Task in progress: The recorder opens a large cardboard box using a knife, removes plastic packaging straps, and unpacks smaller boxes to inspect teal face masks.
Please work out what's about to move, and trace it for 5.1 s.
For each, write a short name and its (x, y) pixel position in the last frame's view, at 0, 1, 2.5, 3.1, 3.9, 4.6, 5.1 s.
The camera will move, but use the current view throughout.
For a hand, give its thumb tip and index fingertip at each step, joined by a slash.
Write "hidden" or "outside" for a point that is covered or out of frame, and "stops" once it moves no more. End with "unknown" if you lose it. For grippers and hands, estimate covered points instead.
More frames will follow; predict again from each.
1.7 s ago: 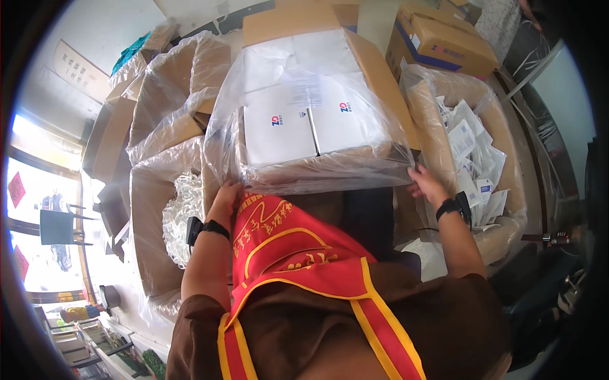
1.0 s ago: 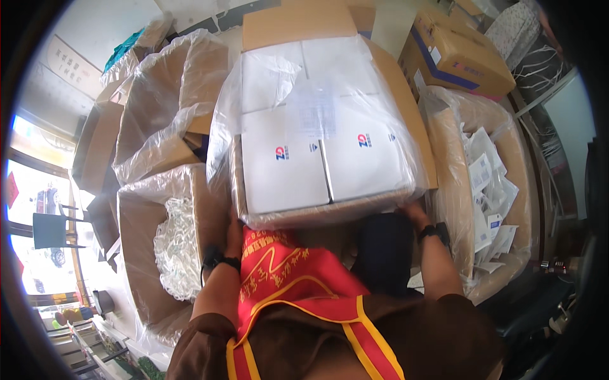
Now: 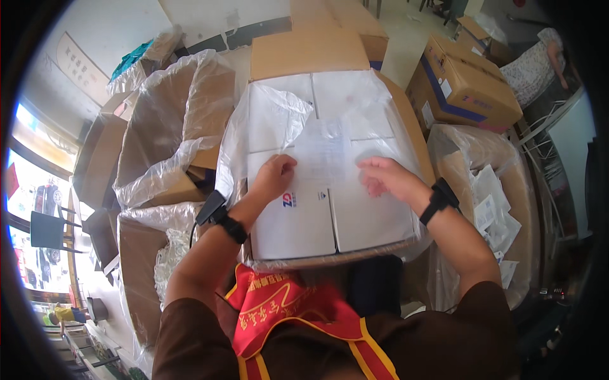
large cardboard carton of white boxes: (328, 166) (322, 179) (322, 175) (320, 162) (328, 163) (323, 158) (323, 157)
clear plastic carton liner: (328, 258) (317, 265) (330, 293) (336, 254) (343, 256) (334, 245) (333, 242)
empty plastic-lined carton: (174, 133) (174, 133) (174, 133) (174, 133) (170, 137) (172, 153) (182, 146)
left hand: (289, 171)/(292, 164) (263, 62)/(266, 81) (228, 134)/(225, 126) (249, 178)/(240, 182) (201, 172)/(194, 180) (213, 212)/(200, 212) (250, 193)/(237, 191)
right hand: (364, 169)/(358, 170) (387, 73)/(385, 83) (399, 128)/(401, 127) (398, 178)/(406, 161) (403, 185)/(410, 170) (397, 183)/(406, 165) (396, 181)/(401, 164)

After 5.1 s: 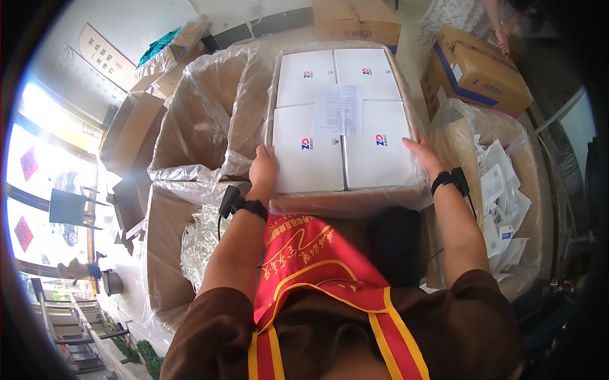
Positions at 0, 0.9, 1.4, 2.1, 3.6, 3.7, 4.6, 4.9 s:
large cardboard carton of white boxes: (341, 128) (331, 144) (339, 136) stops
printed paper sheet: (338, 110) (338, 110) (338, 110) (338, 110) (355, 132) (362, 131) hidden hidden
plastic-lined carton of empty wrappers: (490, 195) (490, 195) (490, 195) (488, 195) (475, 166) stops
left hand: (272, 148)/(261, 149) (255, 165)/(248, 168) (322, 205)/(326, 175) (319, 207)/(330, 179) (327, 210)/(335, 182) stops
right hand: (404, 140)/(410, 129) (392, 150)/(403, 139) (433, 171)/(450, 147) (452, 182)/(457, 170) (375, 138)/(367, 133) (388, 136)/(378, 131) (408, 162)/(404, 149) (376, 128)/(374, 116)

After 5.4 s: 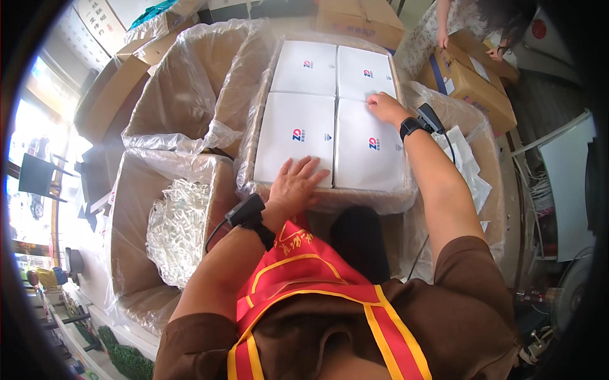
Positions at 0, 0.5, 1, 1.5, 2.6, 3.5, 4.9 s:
white ZD mask box: (370, 143) (371, 145) (369, 145) (369, 143) (389, 124) (357, 256) (362, 240)
right hand: (368, 105)/(370, 105) (360, 97)/(368, 98) (355, 101)/(366, 106) (356, 97)/(366, 102) (383, 50)/(394, 60) (334, 155)/(353, 162) (393, 231)/(401, 202)

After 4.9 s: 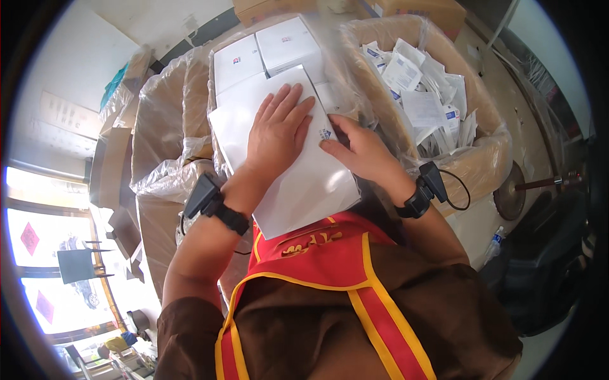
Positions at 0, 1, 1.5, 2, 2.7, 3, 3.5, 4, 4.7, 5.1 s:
left hand: (304, 120)/(312, 99) (311, 130)/(329, 112) (351, 136)/(342, 130) (189, 193)/(153, 202) (250, 159)/(233, 147) (243, 170)/(233, 153) (254, 166)/(229, 148) (242, 137)/(211, 99) (247, 94)/(250, 82) (257, 87)/(255, 89)
right hand: (325, 141)/(330, 116) (344, 128)/(341, 124) (342, 131)/(338, 122) (343, 130)/(337, 122) (343, 133)/(342, 119) (344, 143)/(337, 118) (324, 127)/(293, 85) (307, 76)/(302, 70) (268, 99)/(277, 85) (267, 86)/(281, 82)

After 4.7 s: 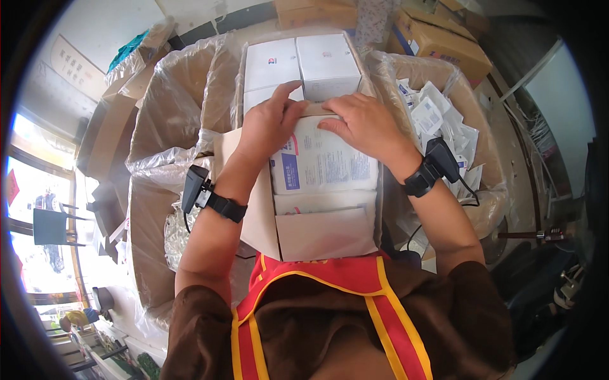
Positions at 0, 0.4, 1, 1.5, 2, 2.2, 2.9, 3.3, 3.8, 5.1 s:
white ZD mask box: (325, 185) (324, 177) (325, 171) (325, 159) (328, 155) (324, 152) (326, 183) (328, 183) (328, 190) (324, 191)
left hand: (295, 107)/(300, 95) (307, 103)/(302, 104) (309, 91)/(305, 90) (302, 83)/(300, 82) (296, 85)/(295, 84) (297, 84)/(296, 83) (310, 109)/(307, 100) (310, 110)/(305, 103) (308, 117)/(303, 118) (284, 139)/(263, 113)
right hand: (323, 122)/(332, 110) (319, 106)/(331, 104) (333, 209)/(326, 180) (341, 280)/(336, 262) (334, 224)/(328, 211) (333, 227)/(330, 218) (332, 258)/(329, 251) (338, 252)/(334, 247) (347, 251)/(347, 248) (360, 122)/(359, 108)

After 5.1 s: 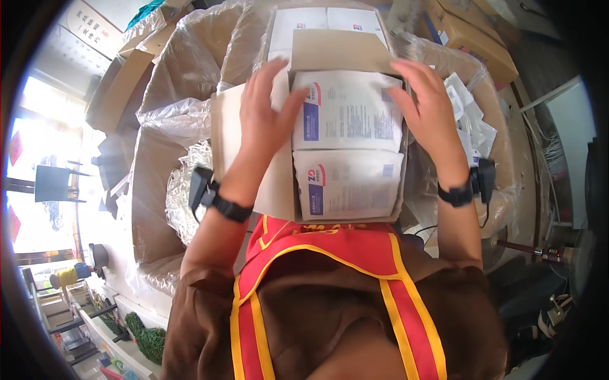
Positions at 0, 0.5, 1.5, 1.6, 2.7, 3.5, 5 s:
white face mask packet: (346, 111) (342, 112) (343, 117) (342, 117) (353, 142) (350, 162) (328, 160)
left hand: (309, 93)/(291, 64) (294, 137)/(287, 117) (305, 148)/(275, 112) (297, 141)/(261, 105) (317, 107)/(312, 103) (307, 103)/(303, 120) (297, 112)/(291, 98)
right hand: (389, 87)/(390, 73) (348, 113)/(349, 81) (340, 108)/(344, 87) (342, 109)/(346, 87) (362, 125)/(372, 103) (335, 139)/(340, 136) (357, 173)/(359, 170)

